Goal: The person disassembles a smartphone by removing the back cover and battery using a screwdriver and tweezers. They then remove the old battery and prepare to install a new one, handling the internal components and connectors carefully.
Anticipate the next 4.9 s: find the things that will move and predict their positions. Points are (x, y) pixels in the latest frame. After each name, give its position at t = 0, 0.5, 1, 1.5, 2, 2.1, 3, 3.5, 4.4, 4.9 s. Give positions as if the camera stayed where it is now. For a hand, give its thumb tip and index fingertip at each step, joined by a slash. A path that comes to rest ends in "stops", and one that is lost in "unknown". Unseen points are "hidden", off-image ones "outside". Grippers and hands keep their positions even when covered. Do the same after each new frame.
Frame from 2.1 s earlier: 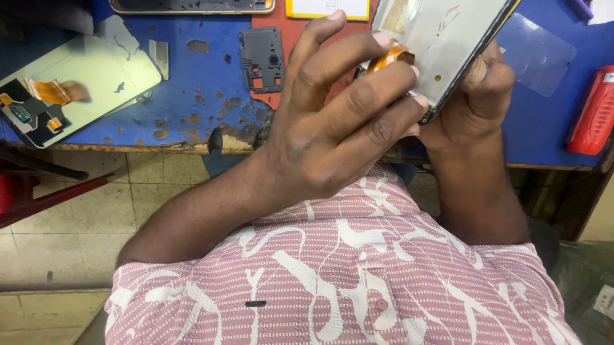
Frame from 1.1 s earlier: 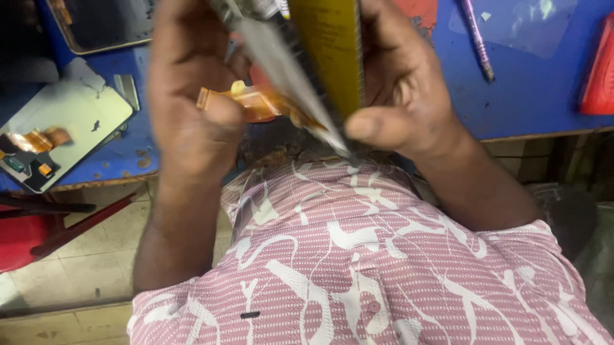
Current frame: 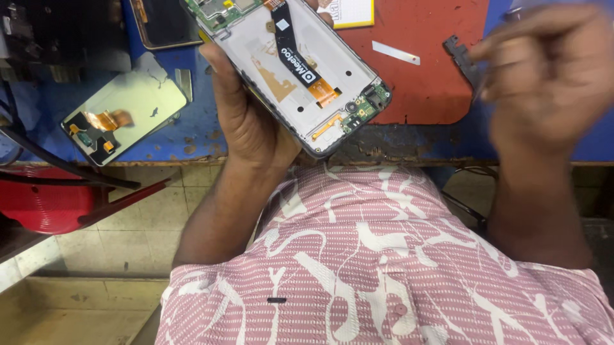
phone midframe with circuit boards: (288, 62) (285, 78) (301, 87) (272, 77) (311, 68) (324, 67) (572, 75) (560, 118) (337, 61) (293, 73)
replacement screen with yellow film: hidden hidden hidden (185, 76) (202, 90) (212, 68) (319, 108) (312, 129) (289, 107) (229, 75)
metal tweezers: (482, 81) (487, 190) (415, 163) (538, 172) (493, 116) (501, 117) hidden hidden (448, 101) (484, 147)
left hand: (205, 63)/(277, 29) (203, 98)/(285, 19) (224, 101)/(314, 30) (221, 124)/(268, 6) (313, 137)/outside (310, 137)/outside (338, 191)/(225, 73) (368, 198)/(236, 123) (361, 148)/outside (249, 99)/(279, 3)
right hand: (498, 43)/(507, 36) (437, 185)/(455, 177) (389, 180)/(389, 190) (394, 164)/(423, 109) (375, 152)/(437, 5) (379, 149)/outside (477, 161)/(533, 9) (448, 159)/(503, 24) (379, 149)/(413, 37) (402, 119)/(408, 95)

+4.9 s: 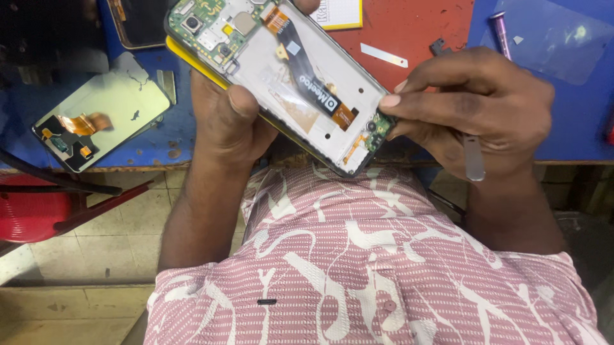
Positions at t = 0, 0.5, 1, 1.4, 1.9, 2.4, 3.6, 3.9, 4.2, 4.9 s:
phone midframe with circuit boards: (283, 77) (281, 80) (286, 72) (371, 50) (399, 37) (376, 19) (203, 91) (165, 109) (135, 120) (135, 120)
replacement screen with yellow film: (216, 79) (210, 94) (245, 113) (197, 92) (90, 133) (15, 196) (116, 98) (83, 108) (37, 121) (37, 121)
metal tweezers: (472, 153) (457, 136) (390, 119) (531, 77) hidden hidden (328, 78) (249, 117) (312, 109) (338, 31)
yellow-edged white battery: (338, 12) (338, 12) (338, 12) (338, 12) (338, 12) (338, 12) (338, 12) (338, 12) (338, 12) (320, 44)
black motherboard cover plate: (257, 74) (257, 74) (257, 74) (257, 74) (257, 74) (257, 74) (257, 74) (257, 74) (257, 74) (226, 78)
left hand: (238, 104)/(268, 4) (265, 131)/outside (324, 137)/outside (244, 134)/(143, 24) (230, 137)/(95, 77) (24, 231)/outside (137, 102)/(102, 89) (72, 97)/(73, 103) (58, 167)/(62, 156) (260, 123)/(261, 99)
right hand: (392, 124)/(399, 101) (389, 105)/(390, 86) (347, 162)/(366, 56) (401, 123)/(444, 3) (404, 86)/(461, 4) (404, 67)/(411, 21) (301, 113)/(287, 52) (245, 131)/(230, 81) (298, 90)/(291, 77) (345, 76)/(337, 20)

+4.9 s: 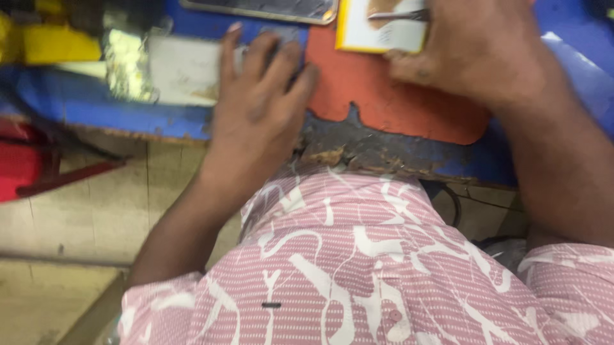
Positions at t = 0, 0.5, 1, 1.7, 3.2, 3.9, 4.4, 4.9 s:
metal tweezers: (398, 15) (279, 25) (432, 52) outside stops
yellow-edged white battery: (382, 24) (267, 25) (257, 3) stops
black motherboard cover plate: (273, 43) (254, 70) stops
small black speaker module: (505, 79) (505, 79) (505, 79) (465, 65) (225, 23) stops
purple screwdriver: (550, 83) (550, 83) (549, 68) hidden hidden (532, 103) stops
thin metal strip: hidden hidden (446, 65) hidden hidden (503, 112) stops
left hand: (294, 99)/(301, 74) (209, 120)/(226, 102) (397, 82)/(426, 53) (371, 95)/(372, 83) (337, 76)/(344, 44) (383, 73)/(402, 50) (522, 41)/(585, 8) (542, 18)/outside
right hand: (391, 65)/(398, 4) (303, 59)/(298, 3) (531, 101)/(546, 88) (467, 81)/(472, 59) (447, 83)/(431, 65) (540, 75)/(536, 66) (574, 73)/(588, 61) outside

